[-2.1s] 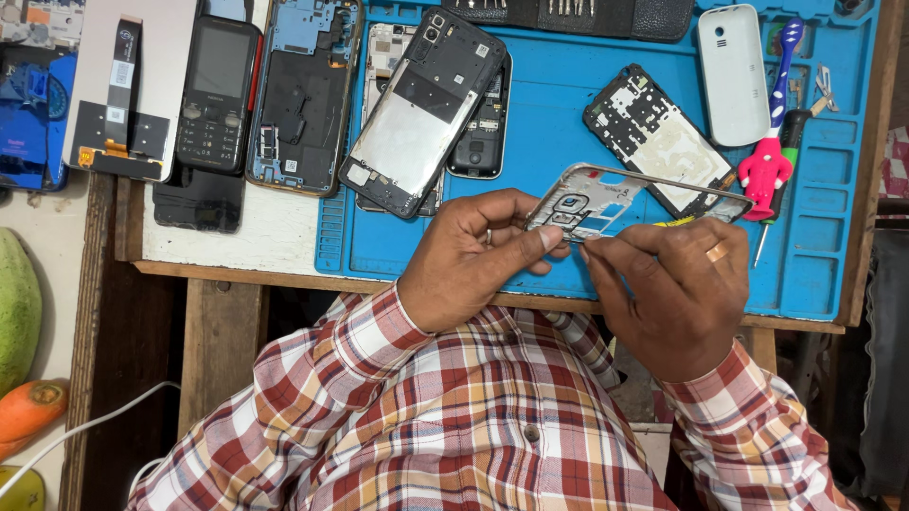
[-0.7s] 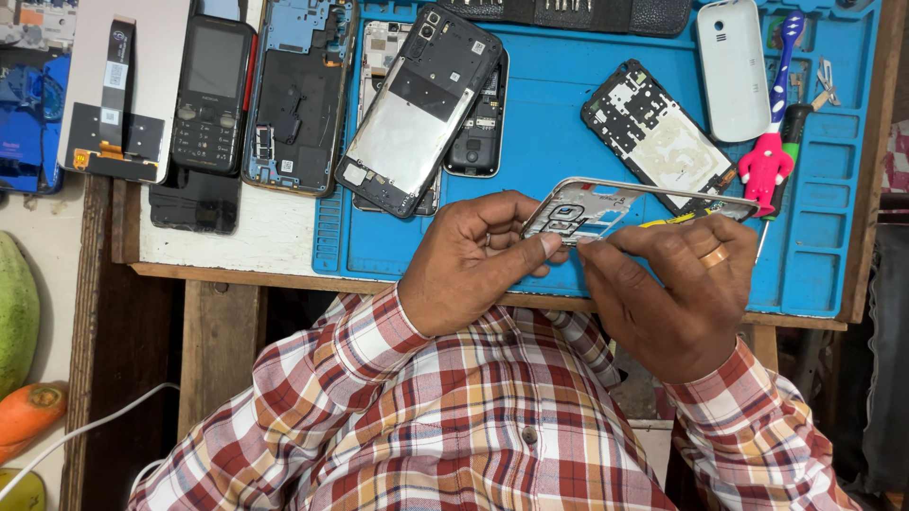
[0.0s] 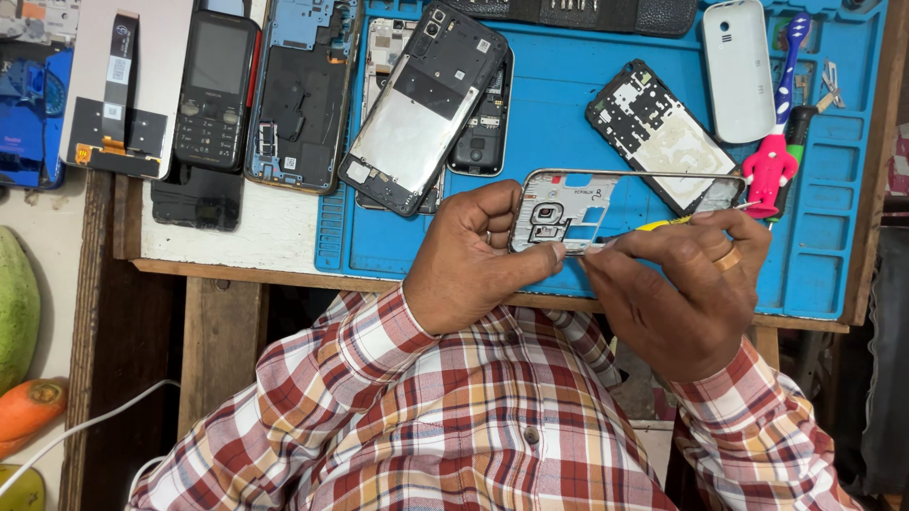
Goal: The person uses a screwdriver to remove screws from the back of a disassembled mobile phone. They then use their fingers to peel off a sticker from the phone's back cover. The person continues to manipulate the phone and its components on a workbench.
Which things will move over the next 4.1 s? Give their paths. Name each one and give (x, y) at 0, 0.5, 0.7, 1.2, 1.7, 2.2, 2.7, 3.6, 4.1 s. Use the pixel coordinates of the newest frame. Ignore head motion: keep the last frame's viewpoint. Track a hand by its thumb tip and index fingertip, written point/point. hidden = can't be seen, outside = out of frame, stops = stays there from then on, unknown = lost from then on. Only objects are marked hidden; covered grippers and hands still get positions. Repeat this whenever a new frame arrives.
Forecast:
silver phone housing frame: (629, 212) (628, 211) (626, 217) (617, 216) (607, 207) (610, 211) (616, 220) (613, 225) (625, 187)
left hand: (557, 250)/(563, 219) (562, 255)/(541, 246) (554, 255)/(559, 212) (551, 246)/(527, 137) (570, 262)/(581, 236) (565, 225)/(573, 216) (579, 209)/(586, 215) (584, 209)/(589, 219) (576, 236)/(579, 223)
right hand: (591, 264)/(601, 257) (591, 263)/(603, 259) (586, 261)/(598, 262) (585, 267)/(595, 258) (597, 264)/(608, 243) (605, 244)/(615, 220) (617, 247)/(613, 229) (623, 252)/(616, 233) (611, 243)/(616, 225)

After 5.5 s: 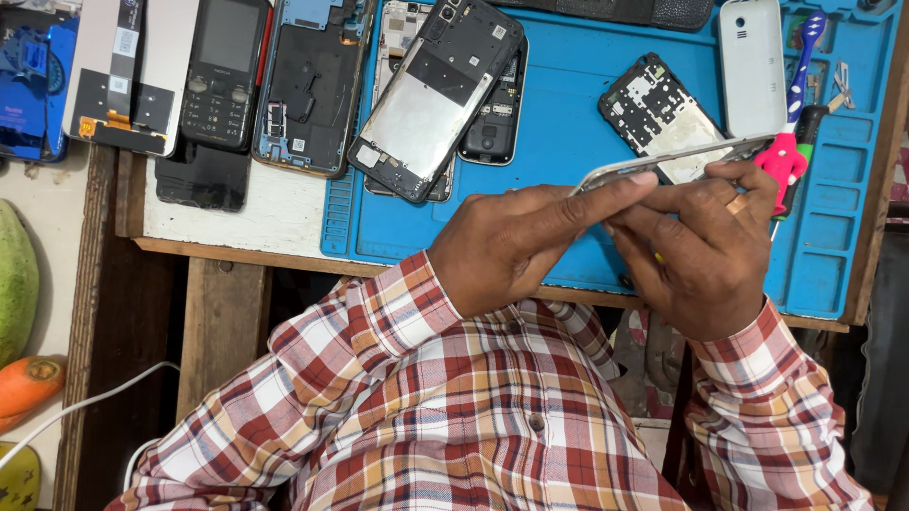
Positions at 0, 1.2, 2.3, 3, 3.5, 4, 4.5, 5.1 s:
silver phone housing frame: (668, 166) (657, 181) (624, 163) (628, 159) stops
left hand: (587, 231)/(638, 180) (570, 243)/(637, 188) (568, 197)/(582, 114) (586, 210)/(594, 184) (582, 207)/(586, 187) (584, 211)/(591, 193) (584, 217)/(591, 195) (597, 214)/(601, 188)
right hand: (616, 223)/(627, 214) (626, 216)/(625, 208) (598, 219)/(598, 205) (617, 205)/(620, 191) (612, 209)/(619, 193) (613, 212)/(614, 199) (613, 216)/(616, 202) (618, 207)/(619, 194)

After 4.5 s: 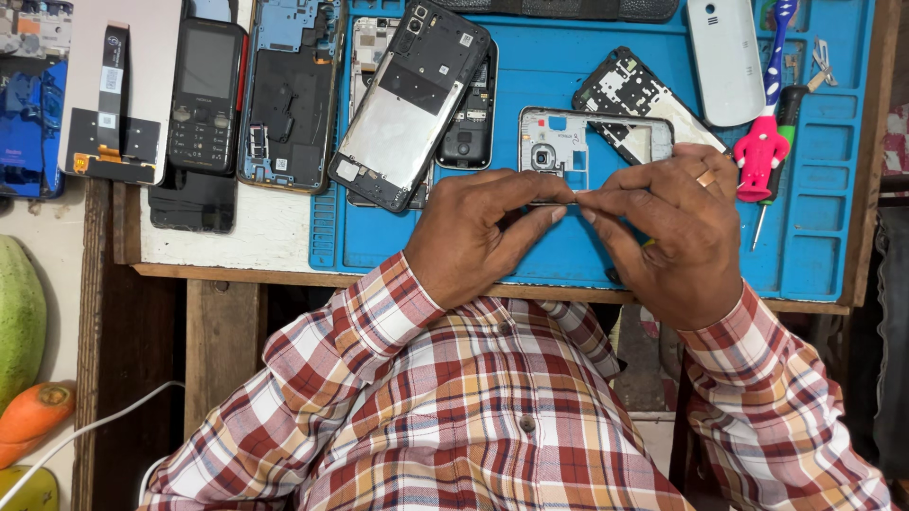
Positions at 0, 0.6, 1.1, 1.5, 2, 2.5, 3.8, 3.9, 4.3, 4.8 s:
silver phone housing frame: (596, 158) (596, 152) (618, 160) (624, 160) stops
left hand: (557, 217)/(563, 195) (567, 213)/(570, 187) (554, 203)/(527, 78) (556, 198)/(571, 150) (547, 196)/(559, 159) (548, 200)/(567, 157) (542, 196)/(554, 155) stops

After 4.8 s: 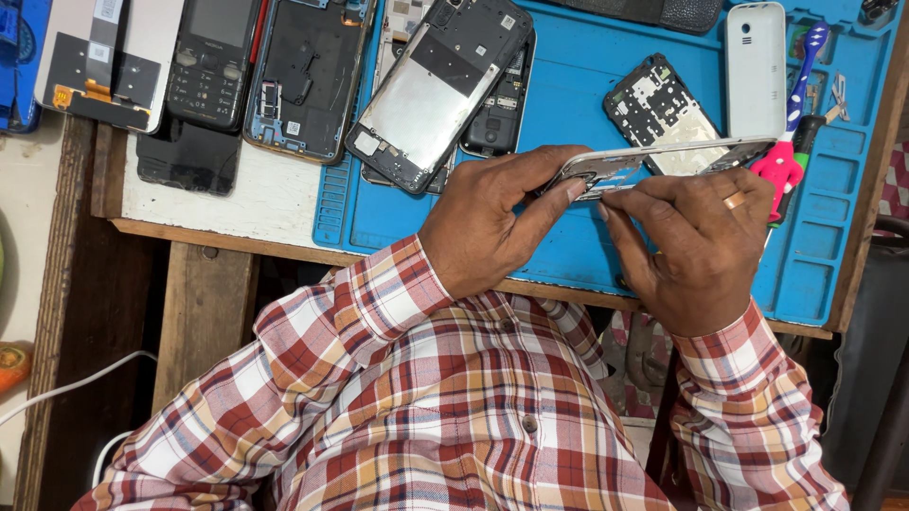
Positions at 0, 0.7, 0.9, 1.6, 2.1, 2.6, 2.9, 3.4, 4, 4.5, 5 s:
silver phone housing frame: (659, 168) (648, 167) (650, 170) (651, 172) (646, 168) (647, 170) (647, 171) (645, 174) (647, 180) (646, 179) (639, 186)
left hand: (581, 189)/(592, 150) (573, 178)/(596, 148) stops
right hand: (609, 206)/(615, 197) (603, 212)/(611, 203) (605, 213)/(614, 206) (601, 209)/(614, 203) (603, 215)/(610, 203) (598, 212)/(606, 205) (601, 213)/(610, 210) (589, 210)/(606, 208) (594, 212)/(592, 210) (589, 213)/(598, 213) (581, 222)/(590, 217)

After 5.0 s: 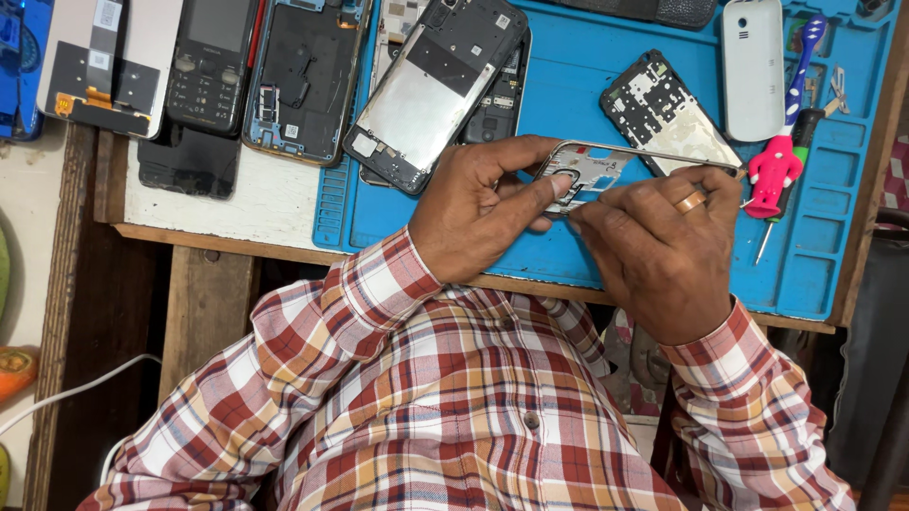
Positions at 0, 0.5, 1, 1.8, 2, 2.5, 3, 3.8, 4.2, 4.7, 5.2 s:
silver phone housing frame: (633, 185) (627, 183) (628, 175) (634, 166) (629, 164) (632, 160) (654, 171) (649, 173) (650, 177) (646, 181) (647, 192)
left hand: (562, 179)/(583, 151) (566, 179)/(576, 157) (565, 180)/(570, 157) (577, 201)/(575, 165) (578, 206)/(572, 165) (576, 201)/(569, 163) (587, 207)/(584, 183) (582, 202)/(583, 184) (587, 218)/(593, 196) (562, 221)/(583, 193) (559, 221)/(590, 198)
right hand: (576, 221)/(585, 216) (570, 225)/(578, 214) (584, 222)/(580, 211) (596, 211)/(618, 208) (597, 213)/(616, 213) (602, 218)/(618, 214) (613, 211)/(601, 212) (599, 218)/(607, 212) (595, 218)/(608, 210) (610, 213)/(614, 208) (604, 219)/(612, 216)

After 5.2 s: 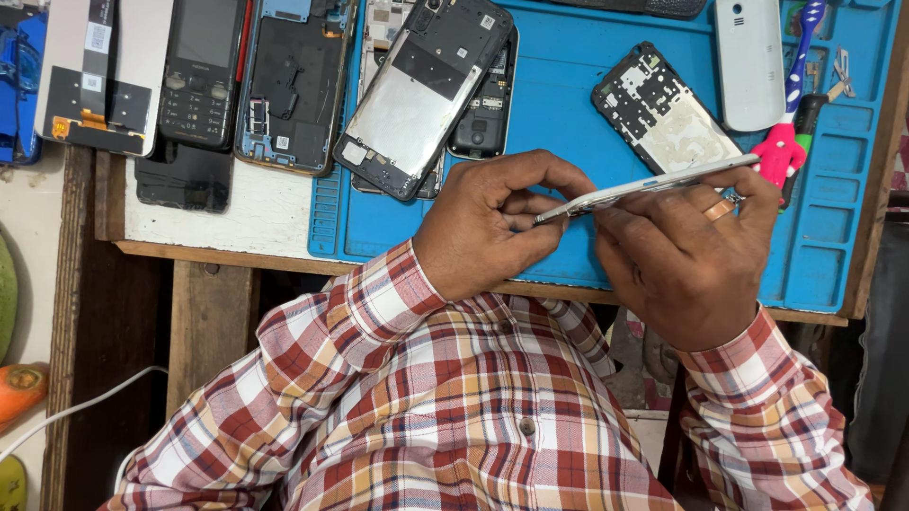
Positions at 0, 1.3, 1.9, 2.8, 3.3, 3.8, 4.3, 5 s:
silver phone housing frame: (646, 189) (632, 160) (634, 165) (629, 161) (611, 150) (617, 157) (623, 157) (659, 153)
left hand: (557, 221)/(588, 197) (564, 207)/(565, 163) (572, 211)/(568, 165) (562, 210)/(560, 123) (571, 224)/(576, 186) (574, 210)/(571, 199) (576, 196)/(574, 192) (624, 186)/(616, 168)
right hand: (603, 218)/(611, 214) (596, 207)/(606, 196) (609, 207)/(600, 208) (608, 219)/(604, 213) (606, 200)/(613, 187) (610, 208)/(614, 191) (615, 203)/(614, 184) (641, 190)/(653, 171)

